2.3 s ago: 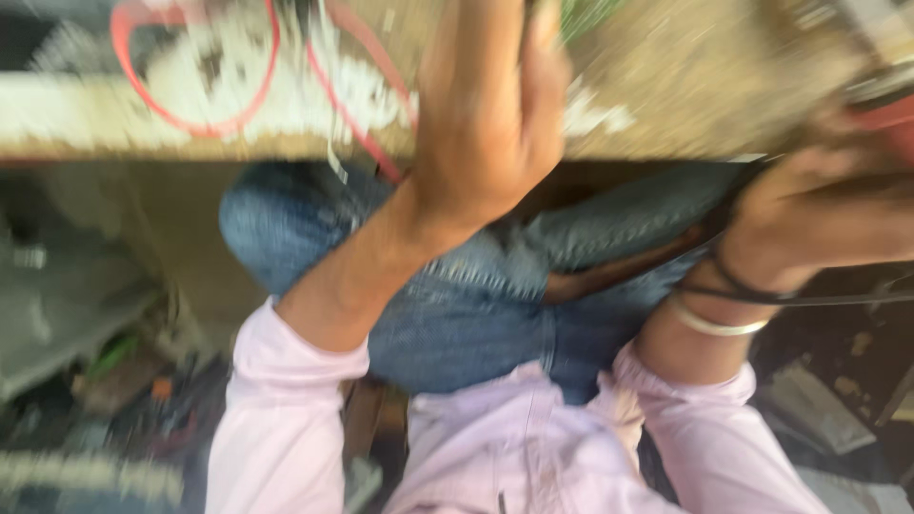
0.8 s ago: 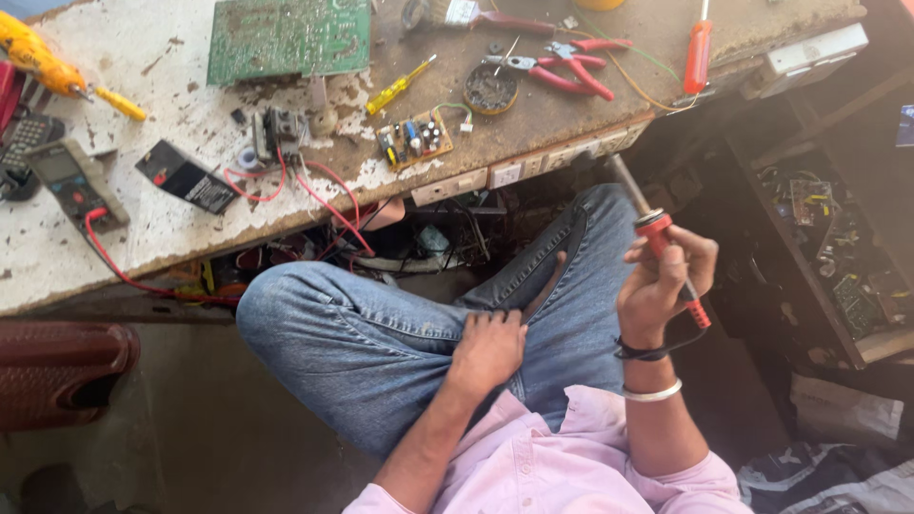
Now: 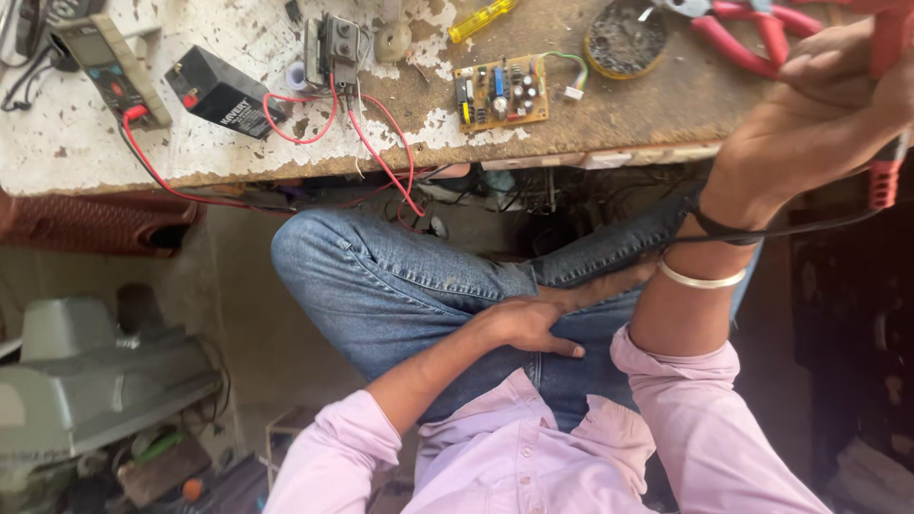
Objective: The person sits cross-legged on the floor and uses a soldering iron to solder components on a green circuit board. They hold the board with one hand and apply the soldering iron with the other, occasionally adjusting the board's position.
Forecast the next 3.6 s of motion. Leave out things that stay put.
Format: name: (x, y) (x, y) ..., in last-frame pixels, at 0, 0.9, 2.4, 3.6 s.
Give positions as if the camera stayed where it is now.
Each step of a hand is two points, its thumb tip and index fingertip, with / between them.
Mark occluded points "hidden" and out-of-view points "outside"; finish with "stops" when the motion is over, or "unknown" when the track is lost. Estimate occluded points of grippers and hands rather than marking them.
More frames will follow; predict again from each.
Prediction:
small green circuit board: (501, 91) (501, 91) (612, 53) (647, 82)
red-handled soldering iron: (893, 43) hidden (868, 184) hidden
left hand: (582, 355)/(578, 306) (672, 177)/outside outside/(559, 8) (517, 69)/(556, 40)

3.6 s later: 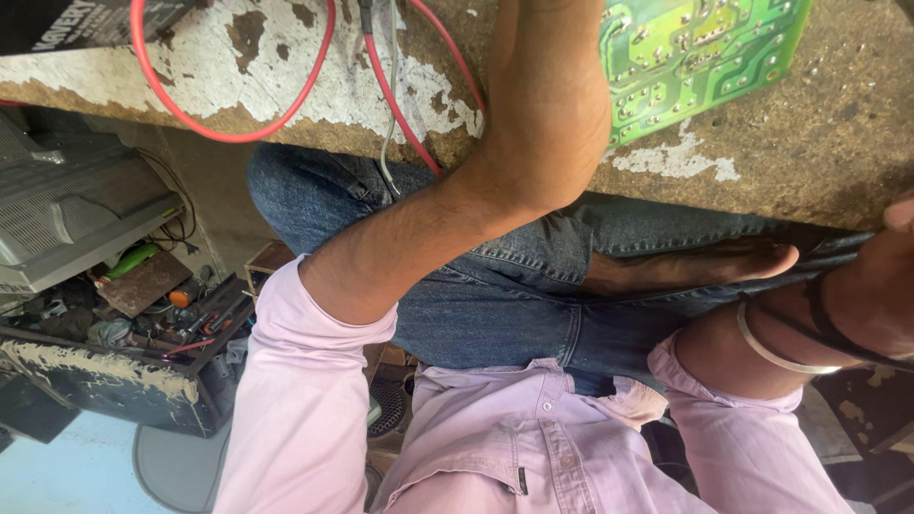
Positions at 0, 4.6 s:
right hand: outside/(890, 221) outside

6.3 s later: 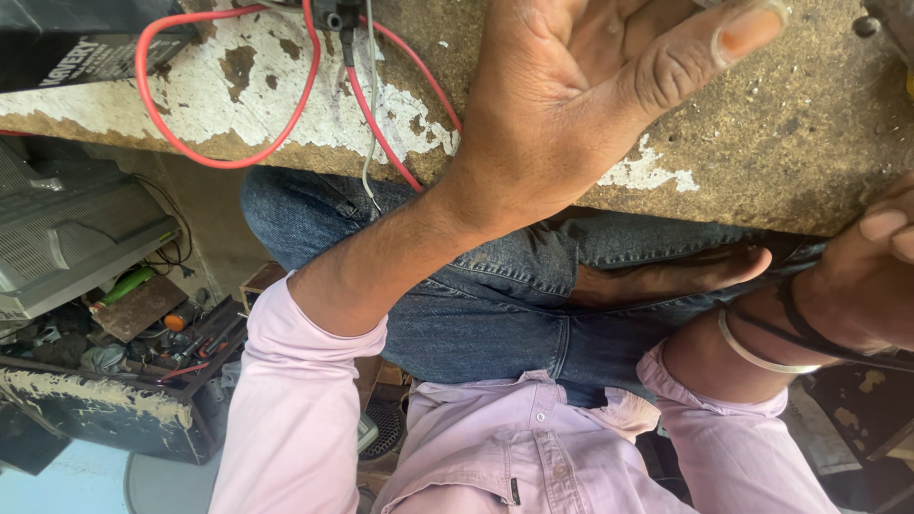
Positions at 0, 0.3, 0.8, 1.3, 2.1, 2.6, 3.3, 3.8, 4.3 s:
right hand: outside/(887, 240) outside/(871, 209) outside/(878, 172) outside/(878, 181) outside/(875, 185) outside/(874, 188) outside/(881, 191) outside/(873, 200) (913, 189)/(871, 202)

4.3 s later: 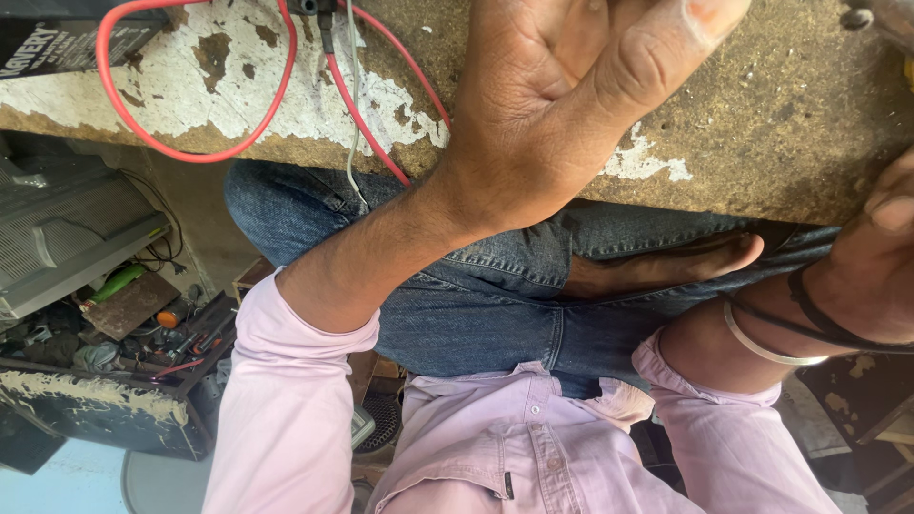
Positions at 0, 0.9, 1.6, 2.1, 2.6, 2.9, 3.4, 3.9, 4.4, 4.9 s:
red-handled soldering iron: hidden hidden hidden (892, 24) (894, 22) (896, 8) (898, 18) (896, 28) outside (904, 50)
right hand: (912, 176)/(869, 190) outside/(875, 192) outside/(886, 175) outside/(878, 190) outside/(886, 208) outside/(888, 164) outside/(884, 193) outside/(884, 220) outside/(896, 216) outside/(911, 235)

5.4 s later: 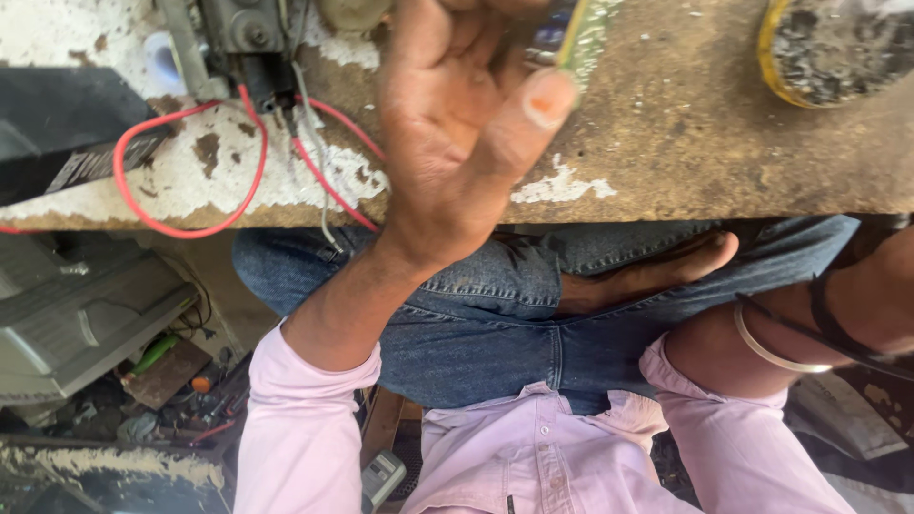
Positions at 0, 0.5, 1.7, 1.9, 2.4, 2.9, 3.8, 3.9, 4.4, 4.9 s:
small green circuit board: (583, 26) (598, 39) (587, 81) (585, 87) (582, 83) (579, 60) (521, 95) (573, 33) outside outside
red-handled soldering iron: (835, 80) (837, 101) (802, 83) (806, 84) (810, 82) (839, 215) (741, 213) (814, 188) (879, 137) (876, 148)
left hand: (552, 100)/(518, 3) (572, 110)/(554, 17) (569, 104)/(568, 43) (552, 97)/(549, 46) (533, 83)/(534, 46) (515, 114)/(521, 91) (478, 156)/(473, 126) (520, 109)/(517, 82) (554, 18)/outside (559, 22)/outside
right hand: (889, 193)/(865, 212) (867, 181)/(846, 210) (862, 217)/(840, 230) (864, 218)/(842, 231) (874, 220)/(851, 233) (833, 240)/(829, 226) (822, 245)/(782, 219) outside/(862, 182) outside/(853, 167) outside/(848, 181)

